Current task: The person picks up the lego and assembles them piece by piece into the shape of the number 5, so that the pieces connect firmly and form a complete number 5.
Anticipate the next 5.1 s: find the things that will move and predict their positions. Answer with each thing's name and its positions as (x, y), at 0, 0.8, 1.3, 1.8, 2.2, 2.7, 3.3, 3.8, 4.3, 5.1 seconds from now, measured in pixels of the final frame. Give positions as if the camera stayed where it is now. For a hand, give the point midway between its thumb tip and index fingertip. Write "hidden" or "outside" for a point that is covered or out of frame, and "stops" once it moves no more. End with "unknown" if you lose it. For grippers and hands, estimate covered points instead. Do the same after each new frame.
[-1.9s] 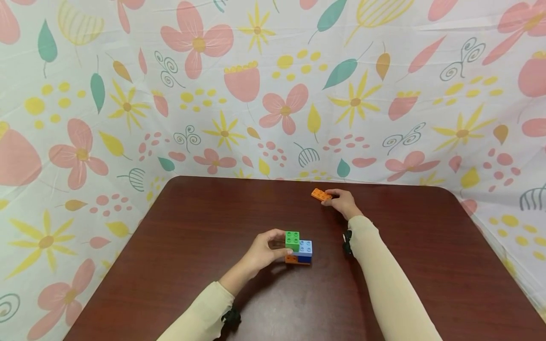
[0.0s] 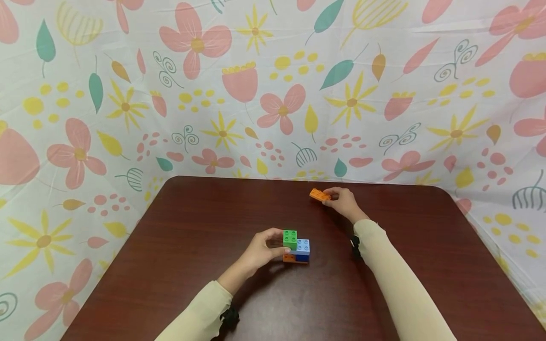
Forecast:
flat orange lego plate: (320, 195) (321, 199) (319, 202) (312, 212) (308, 221) (302, 228) (300, 232) stops
right hand: (333, 197) (334, 200) (331, 205) (325, 215) (321, 226) (315, 235) (312, 239) stops

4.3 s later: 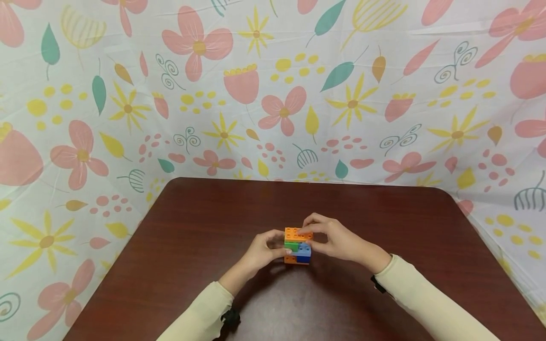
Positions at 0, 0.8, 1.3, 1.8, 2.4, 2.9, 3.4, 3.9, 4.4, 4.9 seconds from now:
flat orange lego plate: (299, 234) (297, 234) (298, 235) (298, 234) (299, 236) (299, 235) (299, 235) (299, 235) (300, 231) (302, 223)
left hand: (300, 244) (299, 243) (300, 243) (300, 243) (299, 242) (296, 233) (297, 233) (297, 235) (298, 231) (300, 222)
right hand: (311, 240) (309, 241) (307, 241) (307, 242) (317, 224) (323, 227) (318, 241) (317, 250) (317, 247) (320, 239)

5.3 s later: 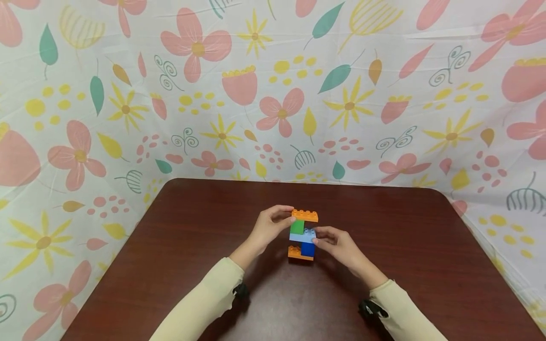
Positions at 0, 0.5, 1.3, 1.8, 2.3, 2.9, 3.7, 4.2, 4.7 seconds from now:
left hand: (303, 213) (305, 209) (302, 209) (302, 211) (302, 212) (302, 213) (302, 214) (299, 211) (289, 205)
right hand: (322, 235) (324, 230) (321, 229) (321, 230) (321, 230) (320, 229) (321, 230) (324, 228) (333, 220)

